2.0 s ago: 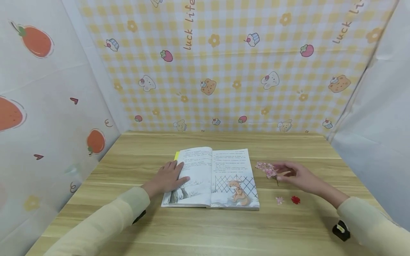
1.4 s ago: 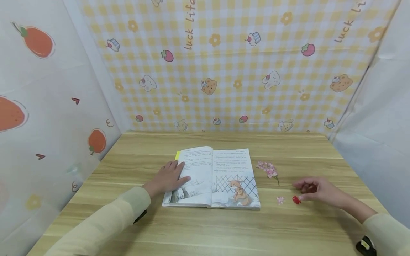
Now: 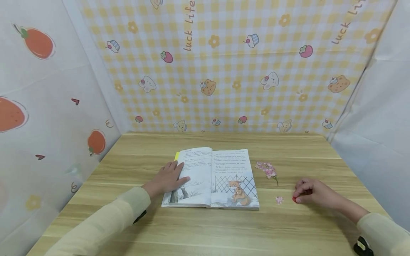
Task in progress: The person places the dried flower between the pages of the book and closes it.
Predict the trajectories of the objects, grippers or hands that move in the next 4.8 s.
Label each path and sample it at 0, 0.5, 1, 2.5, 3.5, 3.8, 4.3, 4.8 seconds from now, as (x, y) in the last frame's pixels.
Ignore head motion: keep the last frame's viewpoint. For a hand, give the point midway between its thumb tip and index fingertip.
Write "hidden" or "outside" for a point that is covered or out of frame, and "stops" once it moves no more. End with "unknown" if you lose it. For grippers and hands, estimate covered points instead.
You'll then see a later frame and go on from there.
small red dried flower: (295, 199) (295, 196) (291, 187) (231, 170) (216, 178) stops
right hand: (294, 201) (295, 196) (292, 187) (230, 170) (214, 177) (214, 177) (219, 170) (228, 158)

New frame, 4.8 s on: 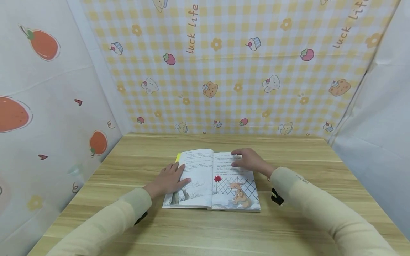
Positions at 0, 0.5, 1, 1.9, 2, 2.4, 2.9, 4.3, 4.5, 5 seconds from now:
right hand: (230, 160) (237, 155) (239, 156) (240, 146) (242, 147) (246, 152) (245, 156) (201, 186) (201, 188) (200, 190)

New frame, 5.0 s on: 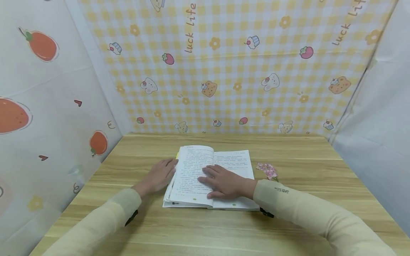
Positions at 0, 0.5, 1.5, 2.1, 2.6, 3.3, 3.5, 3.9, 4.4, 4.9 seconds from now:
left hand: (173, 165) (179, 164) (183, 167) stops
right hand: (200, 189) (197, 191) (197, 190) (222, 171) (255, 167) (278, 194) (279, 199) stops

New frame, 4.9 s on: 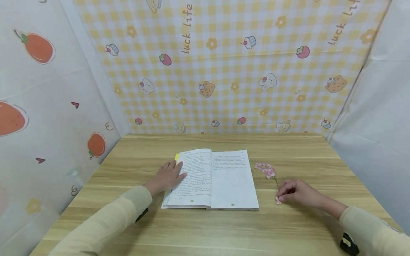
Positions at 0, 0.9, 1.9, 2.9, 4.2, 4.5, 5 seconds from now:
small pink dried flower: (279, 201) (260, 186) (223, 175) (215, 179) stops
right hand: (278, 199) (261, 185) (221, 175) (212, 179) (233, 155) (236, 154) (238, 155)

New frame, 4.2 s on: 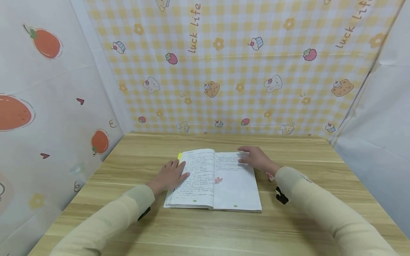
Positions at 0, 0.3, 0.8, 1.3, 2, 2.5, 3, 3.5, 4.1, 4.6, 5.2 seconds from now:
right hand: (237, 156) (240, 155) (241, 156) (241, 157) (241, 147) (247, 154) (246, 150) (226, 158) (205, 179) (201, 189) (199, 193)

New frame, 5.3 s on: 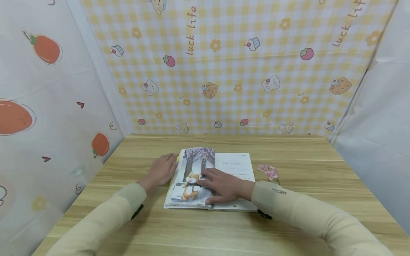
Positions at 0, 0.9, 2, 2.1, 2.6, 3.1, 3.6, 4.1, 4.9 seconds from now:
left hand: (175, 159) (184, 168) stops
right hand: (198, 194) (195, 195) (225, 170) (229, 168) (258, 160) (274, 165) (273, 170) stops

